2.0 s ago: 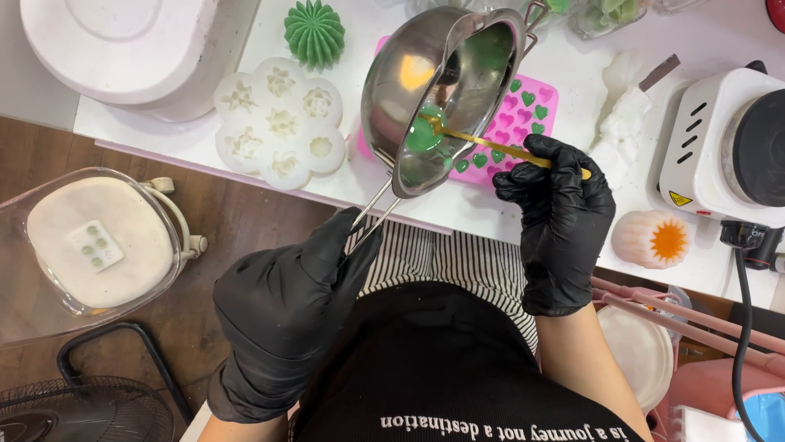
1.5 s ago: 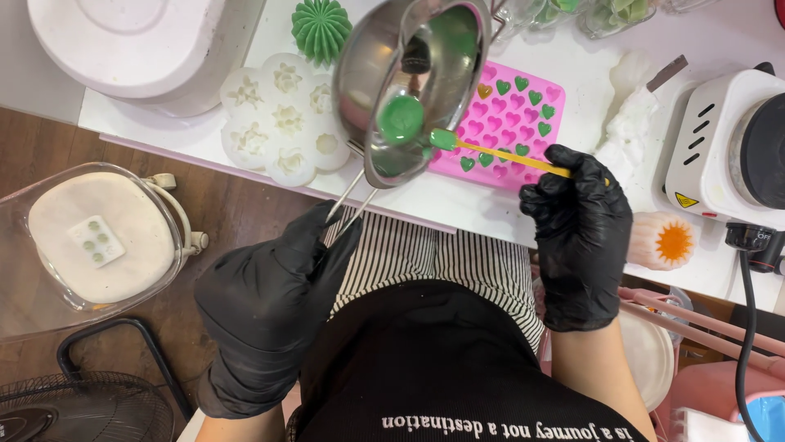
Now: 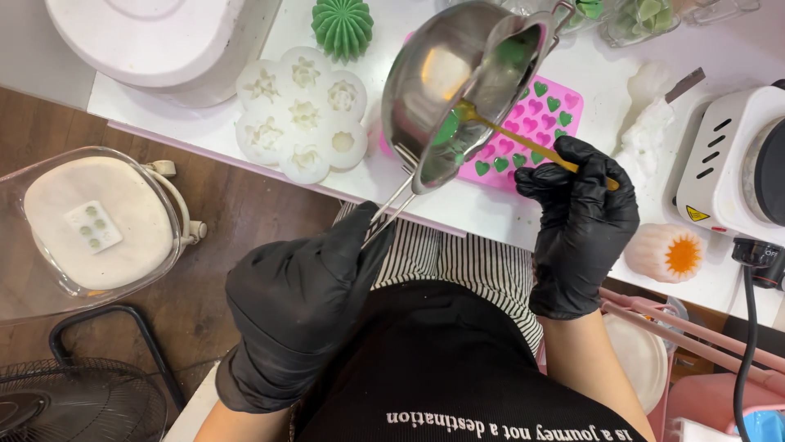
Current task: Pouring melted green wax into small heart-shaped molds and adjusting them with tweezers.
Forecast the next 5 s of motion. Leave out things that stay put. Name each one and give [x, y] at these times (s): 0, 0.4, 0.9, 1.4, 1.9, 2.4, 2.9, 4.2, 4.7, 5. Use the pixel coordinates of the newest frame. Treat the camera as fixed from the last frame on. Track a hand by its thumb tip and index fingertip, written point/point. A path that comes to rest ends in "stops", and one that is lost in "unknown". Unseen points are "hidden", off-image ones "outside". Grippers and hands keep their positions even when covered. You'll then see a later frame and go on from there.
steel melting pot with wire handle: [464, 88] [468, 87] [436, 78] [431, 81] [439, 84] [464, 93] [447, 84] [449, 78] [471, 89] [467, 90]
long gold spoon: [535, 147] [519, 156] [547, 172] [559, 183] [557, 163] [513, 155] [537, 166] [558, 159] [517, 152] [521, 154]
left hand: [375, 229]/[363, 200] [380, 225]/[368, 199] [360, 211]/[348, 187] [360, 212]/[341, 190] [363, 218]/[349, 194] [378, 225]/[367, 199] [365, 215]/[353, 192] [363, 216]/[351, 193] [382, 228]/[374, 196] [381, 224]/[369, 198]
right hand: [593, 167]/[580, 152] [581, 172]/[558, 154] [613, 192]/[590, 172] [626, 204]/[603, 195] [628, 187]/[604, 167] [563, 168]/[541, 149] [608, 186]/[579, 164] [628, 187]/[603, 163] [573, 164]/[549, 146] [585, 169]/[561, 150]

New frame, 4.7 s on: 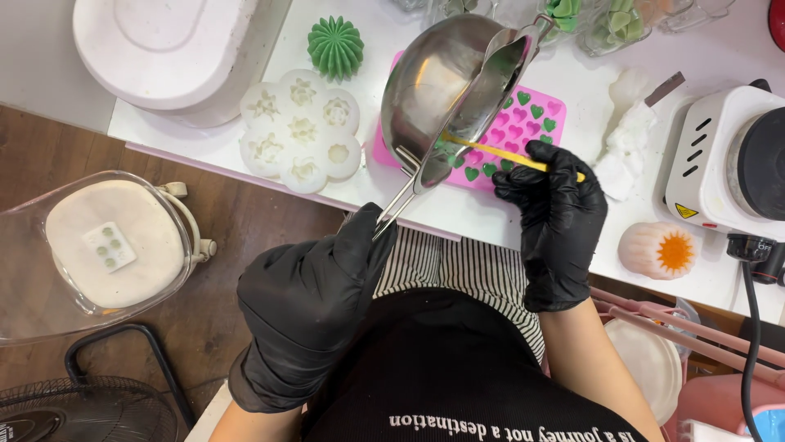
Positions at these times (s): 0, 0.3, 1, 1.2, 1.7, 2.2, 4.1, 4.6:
steel melting pot with wire handle: [456, 96] [455, 97] [420, 85] [421, 84] [425, 84] [421, 86] outside outside
long gold spoon: [508, 156] [513, 157] [552, 181] [557, 186] [553, 191] [552, 178] [747, 277] outside
left hand: [377, 228]/[369, 198] [377, 225]/[364, 200] [354, 214]/[337, 193] [355, 215]/[339, 193] [356, 213]/[339, 192] [353, 218]/[337, 194] [748, 250]/[734, 243] [740, 261]/[727, 252]
right hand: [561, 165]/[539, 149] [573, 170]/[551, 153] [606, 200]/[588, 185] [612, 207]/[594, 197] [590, 220]/[589, 206] [608, 201]/[589, 179] [731, 358]/[708, 340] outside

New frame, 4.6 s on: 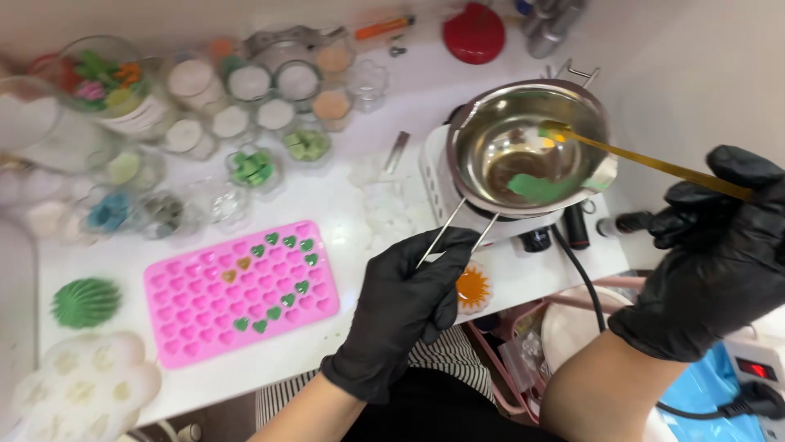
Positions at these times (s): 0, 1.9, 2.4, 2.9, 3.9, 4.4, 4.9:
steel melting pot with wire handle: [530, 147] [512, 153] stops
long gold spoon: [650, 162] [535, 180] stops
small flower-shaped glass cup: [254, 171] [256, 165] [248, 123] [486, 118] [531, 125] [311, 181] [300, 188]
bunch of green wax chunks: [253, 168] [258, 164] [244, 123] [485, 123] [486, 176] stops
left hand: [459, 257]/[469, 238] [277, 181]/[216, 148] [286, 149]/[220, 103] [483, 148]/[494, 74] [540, 180]/[570, 87] [310, 213]/[305, 156] [301, 210]/[283, 177]

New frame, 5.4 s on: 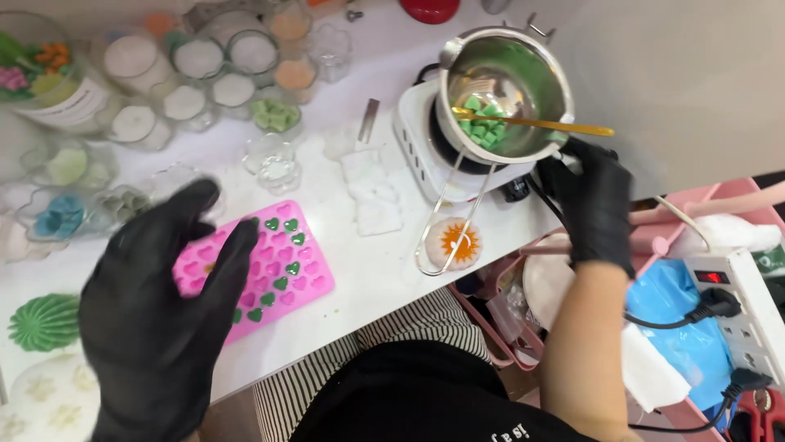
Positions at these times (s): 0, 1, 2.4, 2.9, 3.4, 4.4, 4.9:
curved metal tweezers: hidden hidden [345, 332] [376, 325] [416, 254] [389, 258] [387, 255]
left hand: [263, 239]/[219, 192] [269, 310]/[249, 287] [386, 338]/[386, 321] [386, 348]/[394, 349] [322, 341]/[313, 340] [312, 333]/[291, 322] [311, 332]/[289, 321]
right hand: [551, 169]/[562, 145] [611, 105]/[607, 101] [521, 186]/[528, 178] [438, 326]/[410, 312] [399, 258]/[401, 250] [385, 260]/[374, 243] [381, 254]/[374, 241]

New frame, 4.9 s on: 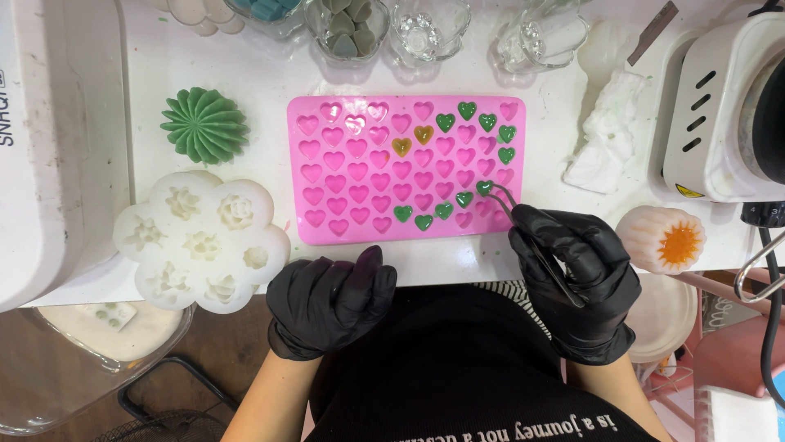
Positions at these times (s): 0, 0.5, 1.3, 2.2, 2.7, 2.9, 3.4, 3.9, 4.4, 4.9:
curved metal tweezers: [536, 246] [533, 243] [555, 233] [555, 231] [602, 249] [567, 252] [559, 238] [527, 245] [527, 236] [532, 234]
left hand: [381, 265]/[374, 248] [384, 265]/[376, 248] [402, 258]/[395, 236] [460, 220]/[475, 182] [416, 213]/[483, 200] [428, 214]/[493, 194] [436, 220]/[488, 186] [374, 305]/[380, 297] [388, 302]/[386, 287] [387, 296]/[385, 283]
right hand: [517, 233]/[539, 224] [513, 231]/[530, 219] [532, 221]/[555, 215] [529, 220]/[560, 217] [573, 230]/[577, 219] [547, 233]/[565, 231] [537, 221]/[553, 212] [506, 232]/[520, 219] [505, 226]/[514, 208] [507, 227]/[519, 207]

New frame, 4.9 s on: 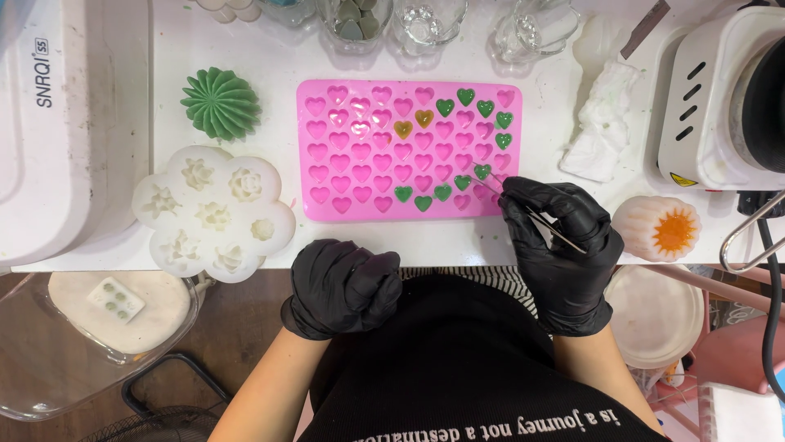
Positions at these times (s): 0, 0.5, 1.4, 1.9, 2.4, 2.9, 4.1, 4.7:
left hand: [392, 273]/[392, 257] [393, 271]/[391, 254] [398, 266]/[391, 249] [400, 266]/[392, 248] [402, 266]/[392, 247] [403, 262]/[392, 245] [403, 257]/[392, 242] [404, 255]/[392, 242]
right hand: [507, 205]/[518, 184] [509, 203]/[519, 184] [505, 203]/[514, 181] [501, 202]/[507, 178] [498, 207]/[505, 184] [492, 202]/[501, 180] stops

